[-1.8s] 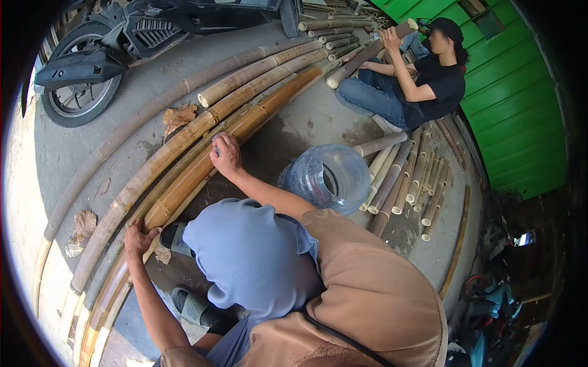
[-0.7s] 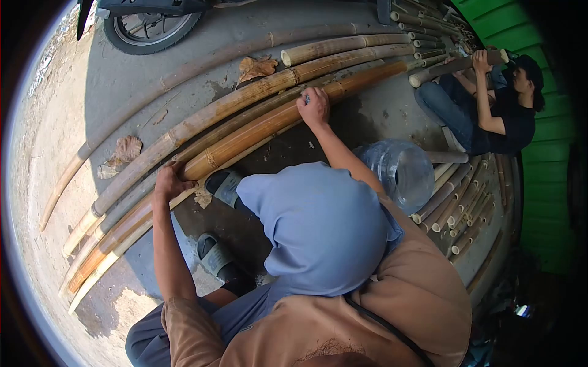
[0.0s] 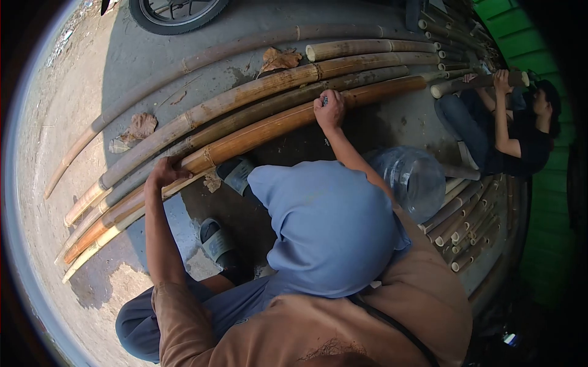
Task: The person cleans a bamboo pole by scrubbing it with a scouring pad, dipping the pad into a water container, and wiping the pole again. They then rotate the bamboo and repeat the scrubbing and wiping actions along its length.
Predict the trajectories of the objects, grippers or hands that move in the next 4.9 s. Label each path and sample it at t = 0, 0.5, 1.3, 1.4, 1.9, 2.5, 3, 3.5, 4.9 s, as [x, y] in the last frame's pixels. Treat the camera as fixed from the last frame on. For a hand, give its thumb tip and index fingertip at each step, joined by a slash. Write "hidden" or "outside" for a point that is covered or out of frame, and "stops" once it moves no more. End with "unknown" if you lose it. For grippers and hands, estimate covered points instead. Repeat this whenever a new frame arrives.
wet golden-brown bamboo pole: [234, 144] [250, 135] [236, 137] [227, 141] [222, 142] [216, 143] [226, 136] [230, 136] [222, 142]
small blue scouring pad: [324, 100] [341, 99] [256, 122] [246, 127] [239, 137] [231, 139] [257, 125] [277, 112] [252, 126]
left hand: [191, 178]/[183, 163] [213, 168]/[204, 142] [204, 167]/[190, 142] [203, 167]/[191, 146] [200, 167]/[189, 145] [192, 177]/[184, 152] [188, 169]/[185, 148] [186, 173]/[183, 149] [199, 167]/[192, 146]
right hand: [321, 98]/[324, 96] [338, 96]/[340, 94] [250, 121]/[253, 120] [241, 131]/[242, 130] [237, 136]/[238, 128] [228, 140]/[229, 134] [254, 123]/[255, 116] [273, 110]/[276, 106] [247, 123]/[247, 119]

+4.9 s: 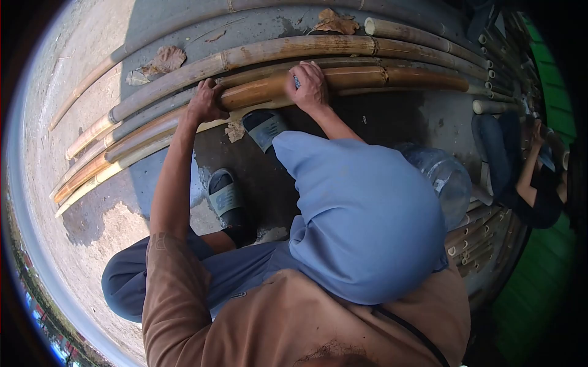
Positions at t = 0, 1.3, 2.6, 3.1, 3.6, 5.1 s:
wet golden-brown bamboo pole: [257, 91] [267, 89] [269, 90] [262, 91] [261, 91] [252, 92]
small blue scouring pad: [297, 83] [355, 71] [371, 70] [360, 73] [345, 70] [270, 91]
right hand: [293, 77]/[294, 73] [353, 67]/[355, 64] [368, 67]/[371, 67] [356, 67]/[358, 64] [340, 66]/[342, 64] [264, 90]/[266, 86]

